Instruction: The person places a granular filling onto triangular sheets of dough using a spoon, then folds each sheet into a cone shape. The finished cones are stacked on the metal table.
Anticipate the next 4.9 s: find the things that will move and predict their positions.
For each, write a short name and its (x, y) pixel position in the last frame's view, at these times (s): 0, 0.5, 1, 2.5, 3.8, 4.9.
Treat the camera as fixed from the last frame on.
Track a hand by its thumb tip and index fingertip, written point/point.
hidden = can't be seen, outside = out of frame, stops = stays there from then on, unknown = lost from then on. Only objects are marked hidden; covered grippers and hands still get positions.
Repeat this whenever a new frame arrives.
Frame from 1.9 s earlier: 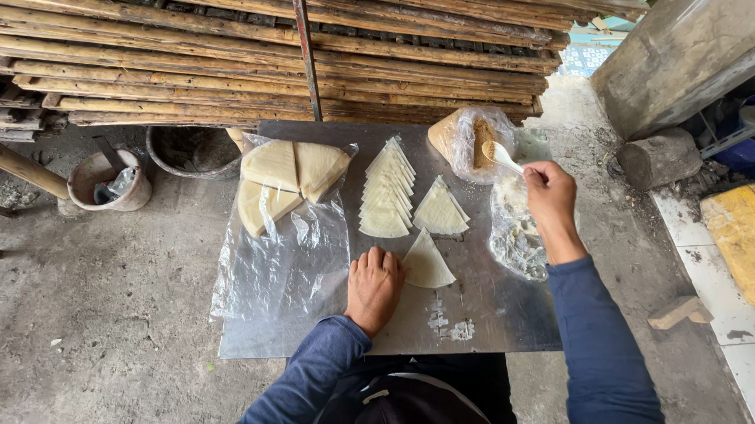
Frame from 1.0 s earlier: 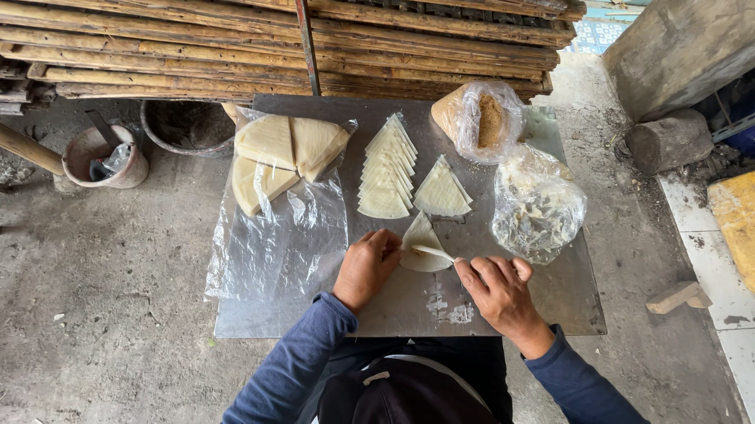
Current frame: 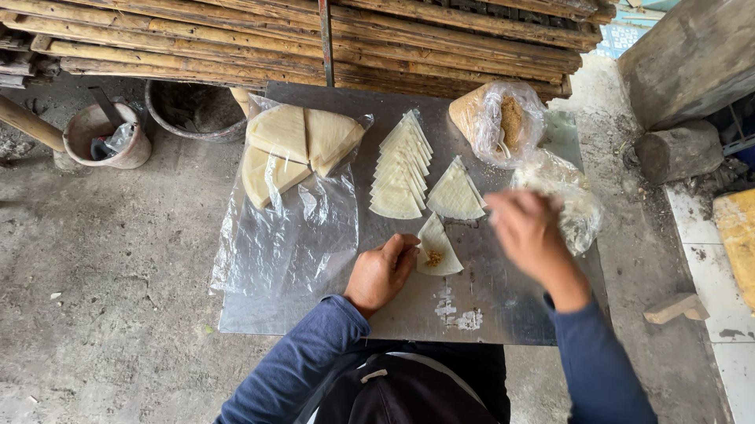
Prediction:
triangular dough sheet: (436, 250) (433, 246) (432, 240) (433, 237) (431, 231) (429, 230)
left hand: (414, 254)/(413, 242) (422, 259)/(418, 250) (423, 263)/(424, 253) (429, 246)/(423, 240) (423, 244)/(416, 235) (421, 232)/(417, 224)
right hand: (495, 221)/(486, 208) (458, 269)/(449, 256) (442, 264)/(443, 251) (442, 249)/(443, 236) (433, 251)/(433, 244) (437, 238)/(437, 230)

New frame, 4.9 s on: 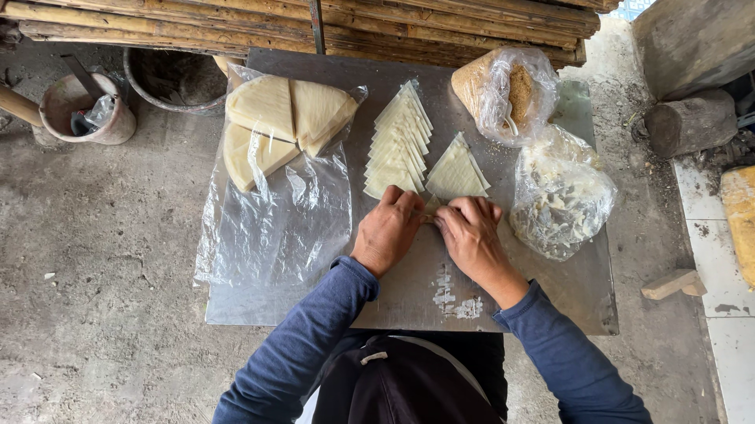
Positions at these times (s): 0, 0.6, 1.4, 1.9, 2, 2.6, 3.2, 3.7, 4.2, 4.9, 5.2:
triangular dough sheet: (429, 214) (431, 241) (428, 219) (418, 364) (418, 372) hidden hidden hidden hidden hidden hidden
triangular dough sheet: hidden hidden hidden hidden hidden hidden (393, 175) (394, 176) (441, 148) (419, 219) (423, 222)
left hand: (421, 216)/(416, 208) (426, 245)/(416, 237) (409, 217)/(409, 204) (369, 187)/(357, 188) (371, 190)/(355, 183) (373, 187)/(369, 176) (384, 183)/(371, 169) (377, 178)/(369, 167) (379, 183)/(374, 173) (406, 225)/(394, 206) (404, 226)/(396, 207)
right hand: (437, 223)/(438, 214) (434, 251)/(437, 242) (433, 231)/(436, 209) (426, 370)/(418, 361) (430, 380)/(429, 367) (418, 364)/(411, 354) (391, 206)/(397, 186) (397, 206)/(406, 193) (453, 143)/(453, 141) (424, 237)/(426, 222) (525, 132)/(535, 121)

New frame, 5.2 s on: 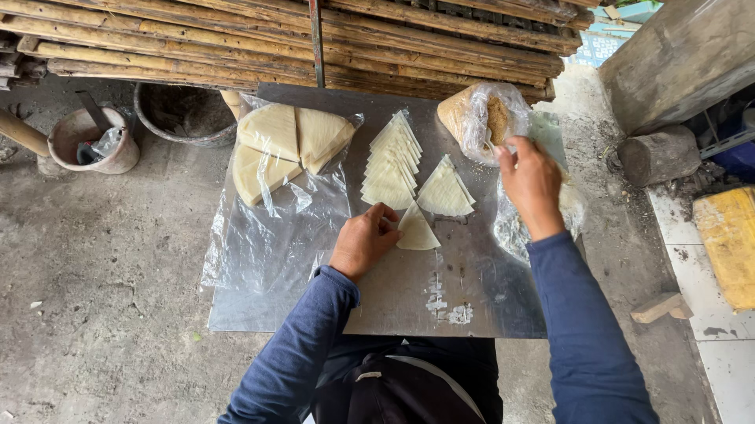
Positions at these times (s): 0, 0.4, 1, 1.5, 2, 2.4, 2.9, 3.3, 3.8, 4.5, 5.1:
white plastic spoon: (492, 144) (497, 131) (495, 140) (526, 144) (431, 231) (424, 231) (438, 226) (532, 126) (490, 139) stops
right hand: (503, 151)/(511, 142) (510, 141)/(510, 141) (513, 144)/(511, 144) (550, 160)/(543, 156) (459, 239)/(457, 235) (456, 248)/(449, 237) (467, 237)/(467, 232) (557, 144)/(553, 143) (448, 241)/(444, 227) (435, 245)/(430, 235) (428, 239)/(423, 229)

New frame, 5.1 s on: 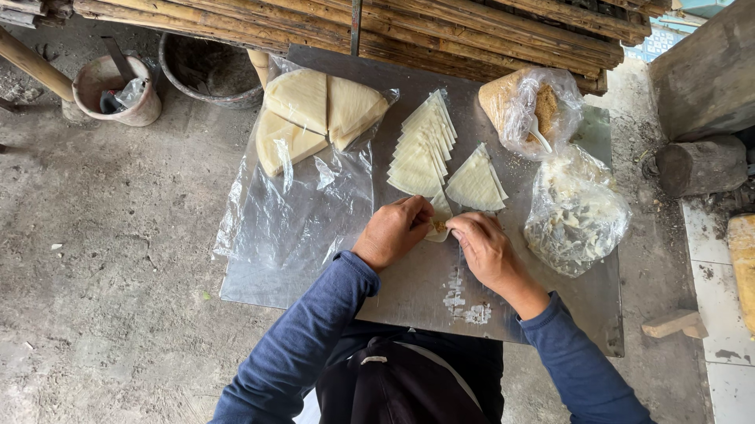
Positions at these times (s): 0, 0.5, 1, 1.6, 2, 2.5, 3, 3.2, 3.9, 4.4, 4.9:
left hand: (427, 226)/(425, 215) (432, 225)/(431, 216) (432, 228)/(433, 222) (432, 242)/(436, 220) (429, 244)/(436, 219) (433, 228)/(433, 219) (433, 223)/(431, 217) (433, 230)/(431, 223) (435, 217)/(432, 212) stops
right hand: (456, 233)/(452, 222) (446, 233)/(450, 219) (441, 249)/(440, 232) (447, 235)/(440, 225) (449, 231)/(445, 223) (449, 228)/(446, 223) (439, 239)/(442, 231) (441, 232)/(443, 227) (441, 231)/(446, 219) (446, 223)/(449, 215) (448, 223)/(448, 213)

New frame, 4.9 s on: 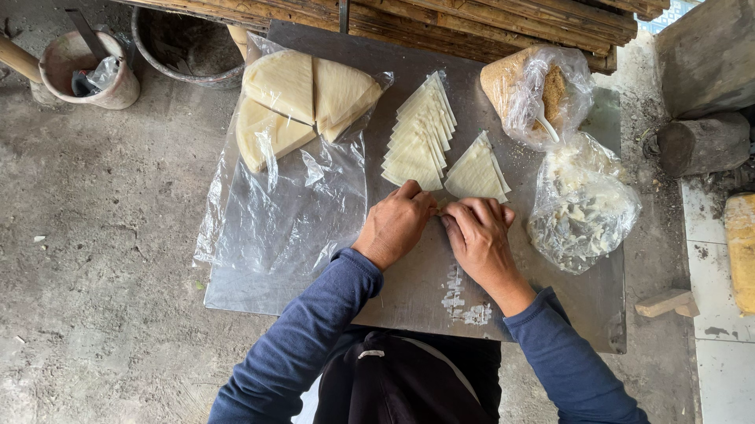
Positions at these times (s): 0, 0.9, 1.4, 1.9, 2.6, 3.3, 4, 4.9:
triangular dough sheet: (440, 210) (428, 217) (431, 229) (437, 218) hidden hidden hidden hidden
triangular dough sheet: hidden hidden hidden hidden hidden (422, 170) (450, 146) (442, 240)
left hand: (430, 212)/(430, 204) (415, 214)/(423, 200) (397, 196)/(403, 181) (389, 181)/(378, 172) (393, 176)/(386, 175) (407, 169)/(395, 151) (399, 163)/(391, 151) (421, 241)/(415, 208)
right hand: (445, 221)/(445, 210) (432, 240)/(438, 207) (427, 261)/(438, 223) (438, 228)/(440, 212) (425, 329)/(420, 323) (459, 379)/(452, 368) (459, 147)/(457, 145) (529, 179)/(536, 163)

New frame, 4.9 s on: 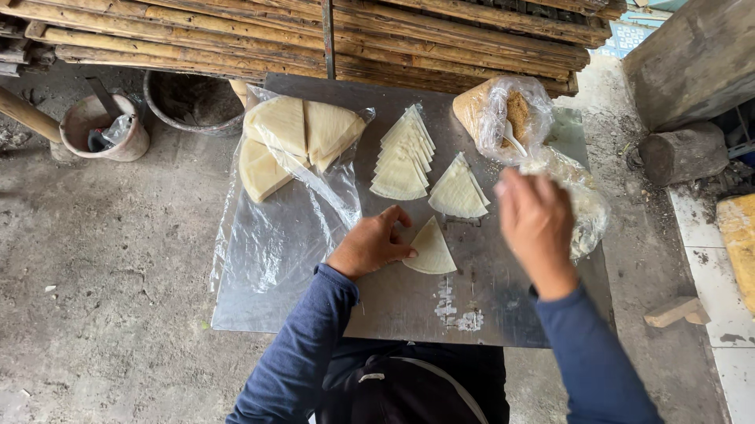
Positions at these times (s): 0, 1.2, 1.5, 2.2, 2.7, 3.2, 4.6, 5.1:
white plastic spoon: (513, 139) (509, 137) (516, 138) (456, 247) (434, 257) (465, 244) (511, 141) (511, 141)
left hand: (412, 254)/(404, 224) (407, 258)/(403, 239) (406, 257)/(403, 240) (402, 258)/(399, 243) (400, 250)/(398, 243) (400, 250)/(400, 242) (412, 262)/(410, 252) (413, 262)/(411, 254)
right hand: (503, 188)/(507, 174) (521, 148)/(521, 148) (537, 145)/(536, 145) (487, 260)/(483, 256) (474, 278)/(463, 268) (497, 266)/(501, 256) (451, 269)/(447, 260) (446, 266)/(452, 261)

